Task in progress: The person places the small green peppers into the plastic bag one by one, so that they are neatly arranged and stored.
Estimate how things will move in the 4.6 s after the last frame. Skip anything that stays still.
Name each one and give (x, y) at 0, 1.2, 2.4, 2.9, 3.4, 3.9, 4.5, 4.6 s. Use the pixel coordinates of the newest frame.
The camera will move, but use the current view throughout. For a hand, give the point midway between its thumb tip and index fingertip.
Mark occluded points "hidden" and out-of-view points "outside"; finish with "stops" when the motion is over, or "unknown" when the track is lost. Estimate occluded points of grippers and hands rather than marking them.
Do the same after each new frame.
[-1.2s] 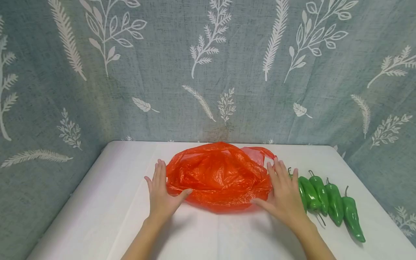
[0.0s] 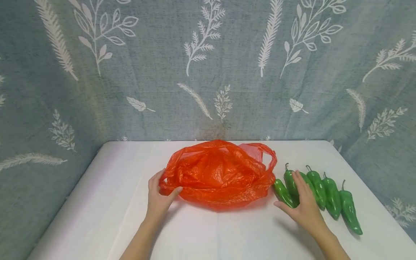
slender green pepper: (285, 194) (285, 196) (293, 188) (296, 183) (298, 180) (294, 176) (286, 174) (284, 173)
left hand: (169, 177) (176, 177) stops
right hand: (277, 186) (273, 191) (286, 188) (291, 184) (293, 181) (289, 177) (281, 175) (280, 174)

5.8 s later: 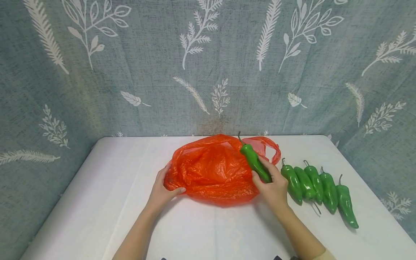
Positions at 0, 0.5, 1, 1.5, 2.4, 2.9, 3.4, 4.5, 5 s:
slender green pepper: (255, 162) (242, 163) (234, 162) (225, 164) (223, 171) stops
right hand: (251, 164) (239, 165) (231, 163) (222, 165) (218, 170) (218, 171) (219, 167) (231, 159) (244, 162)

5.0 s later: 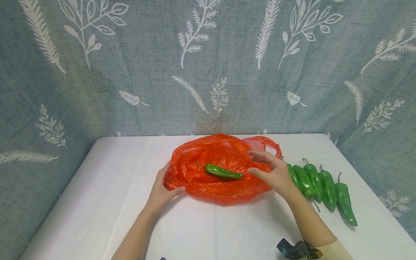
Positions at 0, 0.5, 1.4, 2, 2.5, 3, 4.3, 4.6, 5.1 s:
plump green pepper: (292, 178) (292, 178) (292, 178) (292, 178) (292, 178) (289, 180) (288, 177) (289, 175) (293, 170)
right hand: (244, 161) (263, 164) (281, 162) (282, 164) (280, 167) (279, 168) (279, 174) (281, 171) (286, 167)

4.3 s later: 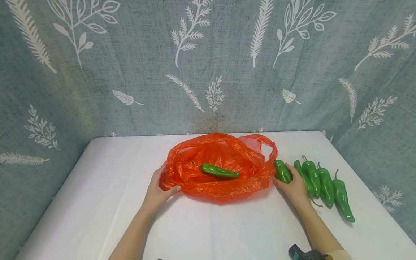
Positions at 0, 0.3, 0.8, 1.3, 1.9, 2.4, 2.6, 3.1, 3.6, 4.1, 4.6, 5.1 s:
plump green pepper: (284, 175) (285, 173) (289, 167) (296, 163) (295, 158) (282, 153) (274, 151) (255, 149) (238, 149) (226, 158) (223, 161) (222, 162)
right hand: (275, 172) (277, 170) (282, 165) (288, 160) (286, 154) (272, 150) (265, 149) (246, 147) (229, 147) (217, 156) stops

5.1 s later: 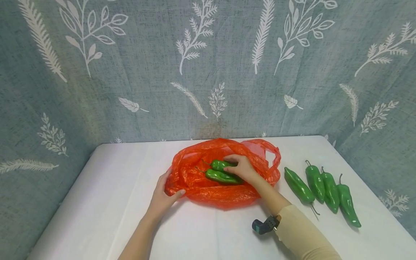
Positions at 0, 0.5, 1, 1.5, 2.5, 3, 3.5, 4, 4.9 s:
right hand: (218, 163) (219, 158) (229, 156) (246, 157) (285, 166) (291, 167) (290, 171) (284, 180) (286, 178)

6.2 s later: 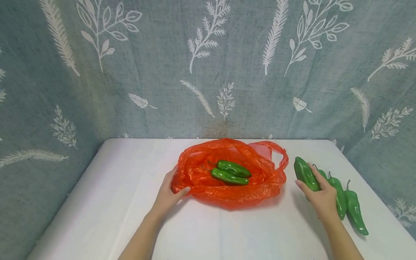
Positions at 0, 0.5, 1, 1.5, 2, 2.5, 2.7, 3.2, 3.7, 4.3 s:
tapered green pepper: (307, 176) (294, 173) (273, 166) (253, 159) (239, 154) (231, 157) stops
right hand: (298, 171) (283, 170) (263, 165) (244, 159) (231, 156) (224, 157) (225, 157) (229, 154) (230, 155) (232, 151)

